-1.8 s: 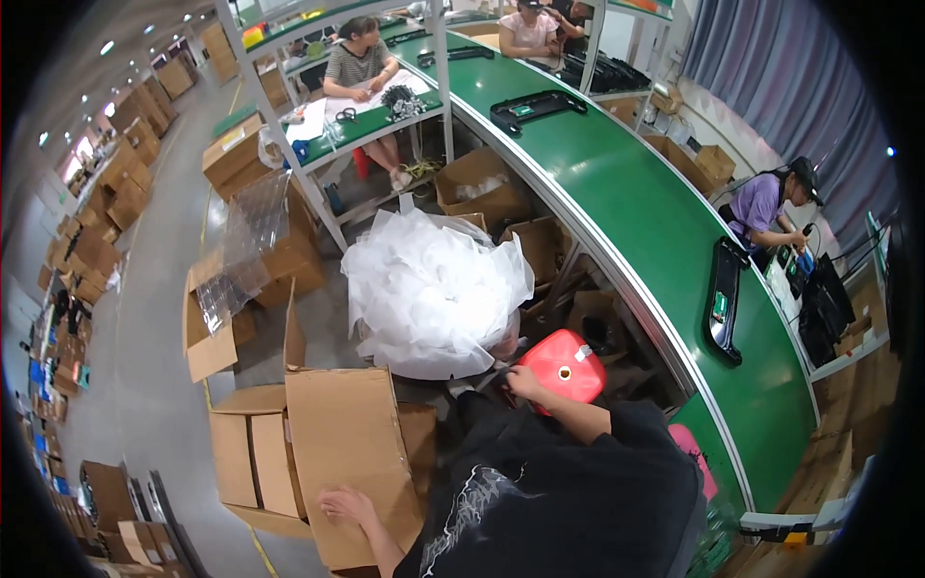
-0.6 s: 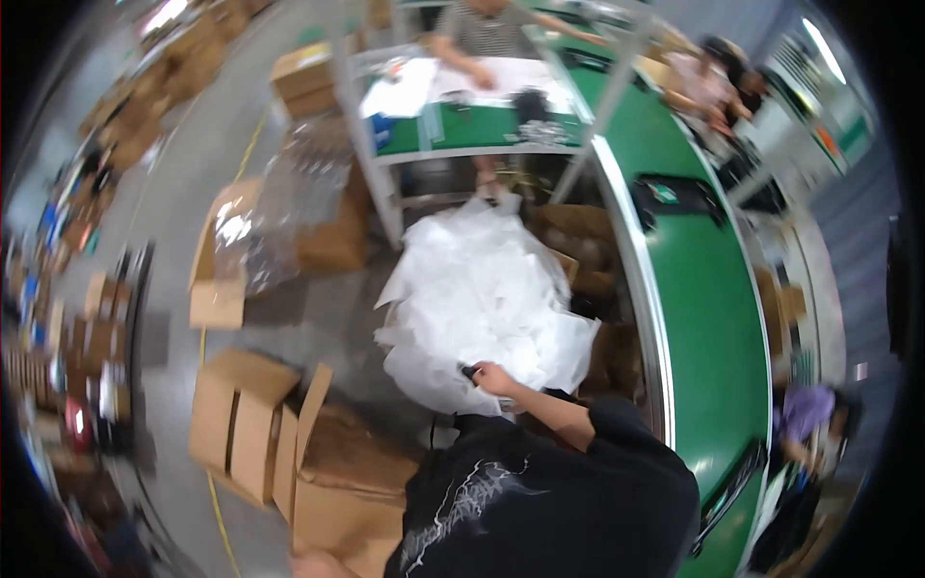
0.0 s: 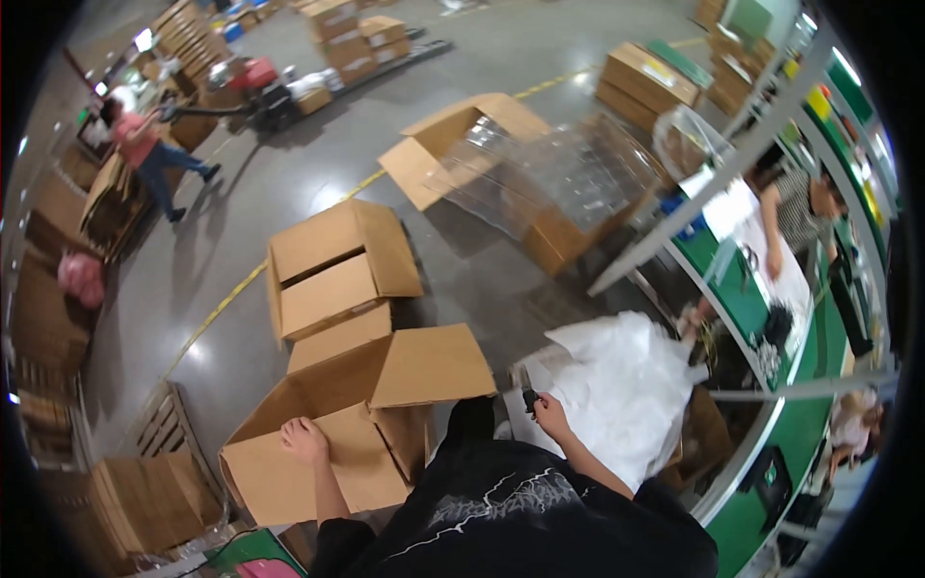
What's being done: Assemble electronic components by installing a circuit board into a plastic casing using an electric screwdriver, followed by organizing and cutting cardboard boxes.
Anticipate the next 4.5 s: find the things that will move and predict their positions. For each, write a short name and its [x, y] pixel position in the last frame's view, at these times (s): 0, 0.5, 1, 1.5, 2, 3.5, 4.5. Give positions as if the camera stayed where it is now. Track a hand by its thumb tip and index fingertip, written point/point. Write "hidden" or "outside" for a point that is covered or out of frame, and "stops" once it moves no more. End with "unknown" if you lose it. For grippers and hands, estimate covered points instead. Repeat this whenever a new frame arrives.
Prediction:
black utility knife: [530, 399] [524, 288] [542, 266] [533, 247] [595, 275] [581, 250] [622, 189]
clear plastic tray: [532, 176] [532, 176] [532, 176] [545, 165] [580, 181] [579, 174] [591, 154]
large taped cardboard box: [340, 431] [324, 420] [335, 364] [372, 264] hidden hidden hidden
left hand: [302, 418]/[299, 420] [291, 393]/[289, 397] [300, 336]/[294, 339] [410, 235]/[404, 231] [403, 264]/[401, 267] [404, 264]/[401, 264] [428, 266]/[430, 271]
right hand: [535, 401]/[532, 397] [522, 293]/[525, 292] [536, 264]/[538, 270] [527, 238]/[535, 248] [591, 267]/[591, 271] [576, 244]/[582, 249] [617, 190]/[622, 197]

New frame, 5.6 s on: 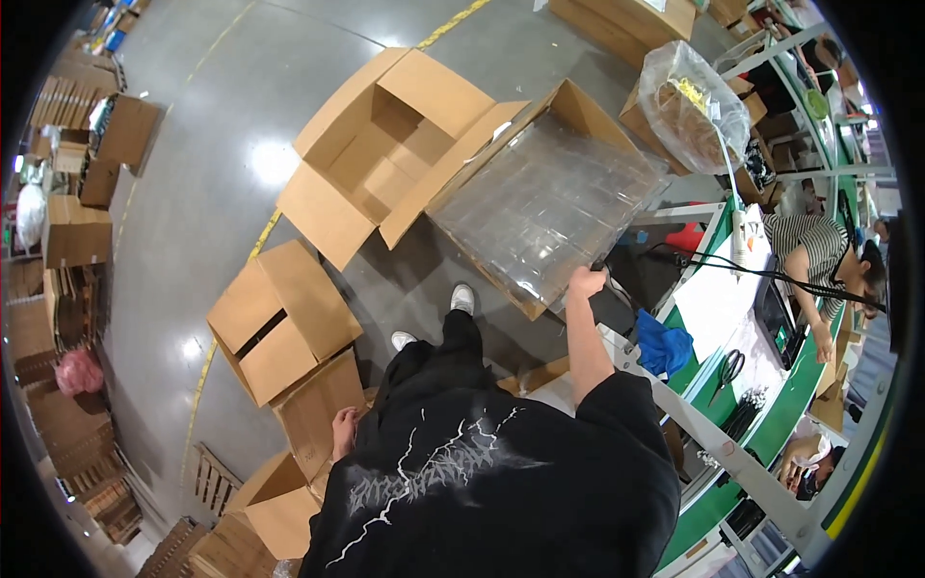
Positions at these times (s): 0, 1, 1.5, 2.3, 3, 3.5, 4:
black utility knife: [597, 269] [545, 276] [503, 281] [292, 453] [129, 403] [173, 334] [199, 353]
clear plastic tray: [549, 210] [541, 205] [526, 204] hidden hidden hidden hidden
large taped cardboard box: [282, 506] [282, 506] [282, 506] [299, 532] [126, 482] [150, 355] [150, 355]
left hand: [351, 408]/[356, 406] [336, 431]/[340, 431] [290, 434]/[290, 432] [385, 504]/[393, 489] [208, 478]/[212, 477] [196, 464]/[195, 460] [271, 465]/[281, 460]
right hand: [587, 267]/[596, 266] [543, 283]/[547, 284] [493, 285]/[493, 287] [296, 460]/[299, 451] [131, 417]/[135, 417] [176, 345]/[180, 342] [198, 354]/[200, 352]

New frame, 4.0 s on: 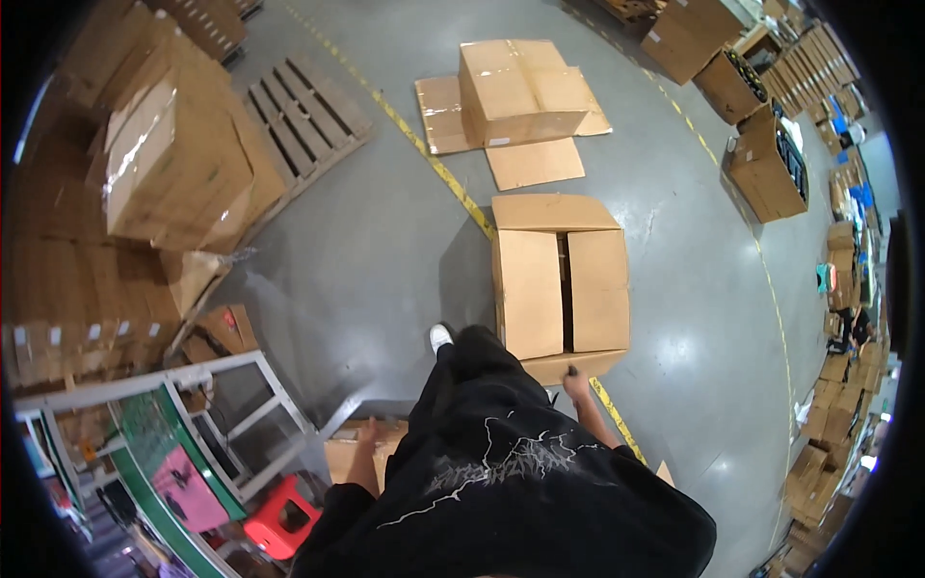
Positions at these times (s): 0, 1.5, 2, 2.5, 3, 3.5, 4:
black utility knife: [572, 371] [521, 52] [516, 46] [538, 114] [548, 123] [534, 128] [542, 132]
left hand: [387, 410]/[394, 417] [416, 43]/[415, 47] [457, 65]/[458, 68] [521, 75]/[522, 77] [521, 97]/[520, 96] [526, 91]/[511, 85] [519, 97]/[520, 100]
right hand: [573, 372]/[573, 373] [516, 49]/[522, 53] [518, 50]/[520, 48] [544, 118]/[542, 116] [547, 121]/[551, 127] [534, 126]/[533, 132] [544, 130]/[540, 135]

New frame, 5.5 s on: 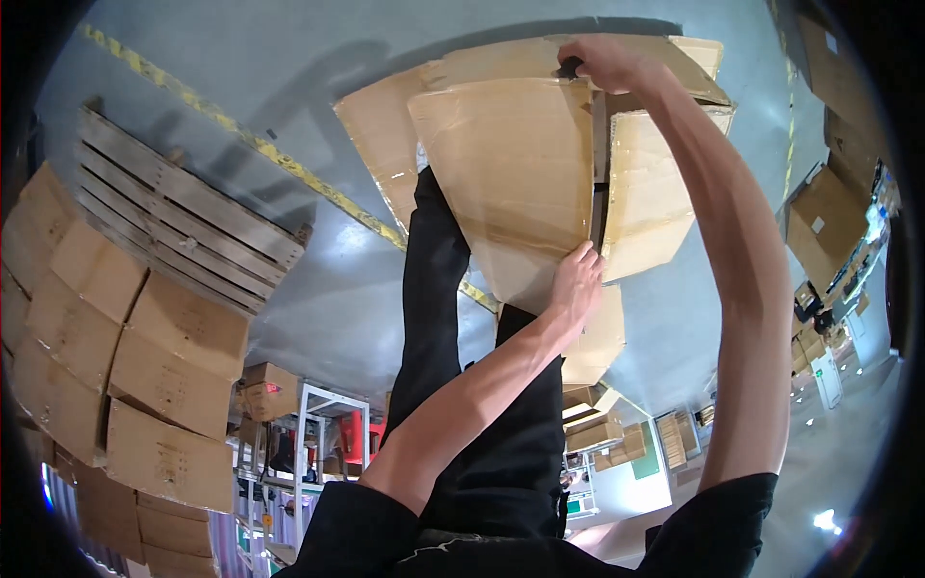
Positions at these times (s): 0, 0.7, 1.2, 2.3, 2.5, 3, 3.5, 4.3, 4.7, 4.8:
black utility knife: [569, 66] [666, 152] [596, 226] [541, 219] [561, 316] [659, 402] [841, 459] hidden hidden hidden
large taped cardboard box: [556, 173] [547, 173] [586, 199] [633, 343] [680, 375] [725, 398] hidden hidden hidden hidden
left hand: [592, 282]/[591, 271] [538, 325]/[539, 318] [544, 230]/[567, 194] [590, 283]/[638, 240] [617, 301]/[664, 263] [681, 496]/[725, 452] unknown
right hand: [582, 72]/[565, 63] [659, 149]/[667, 146] [587, 205]/[575, 200] [544, 231]/[559, 215] [563, 312]/[587, 311] [660, 387]/[658, 379] [854, 444]/[850, 433] unknown

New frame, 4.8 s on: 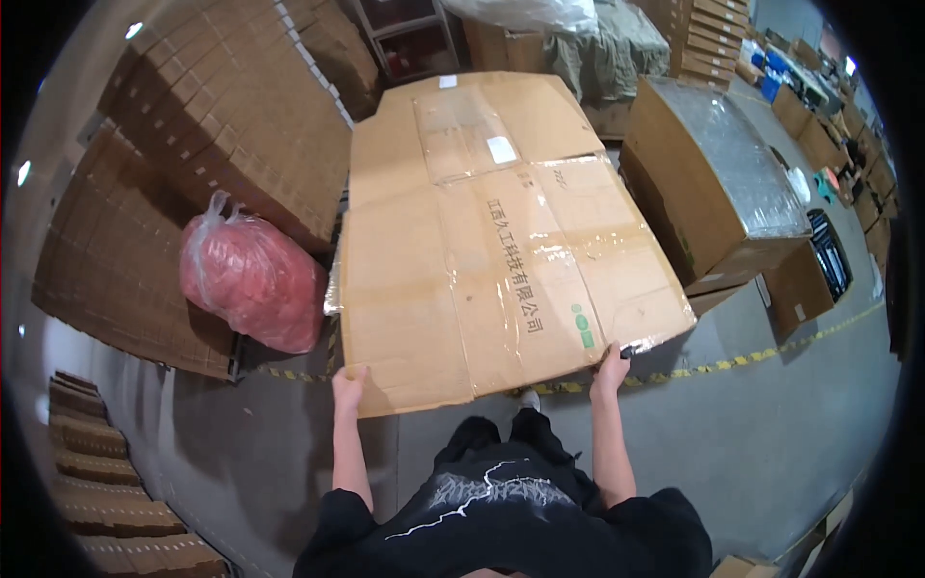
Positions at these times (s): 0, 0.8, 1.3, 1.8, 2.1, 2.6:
black utility knife: [624, 353] [600, 506] [640, 567] outside outside [729, 572]
large taped cardboard box: [491, 246] [589, 242] [589, 242] hidden hidden hidden
left hand: [361, 365]/[357, 364] [630, 392]/[646, 365] [643, 431]/[639, 430] [753, 488]/[747, 490] [793, 529]/[790, 529] [766, 509]/[765, 502]
right hand: [612, 341]/[608, 342] [601, 496]/[594, 495] [649, 559]/[646, 555] outside outside [726, 577]/outside

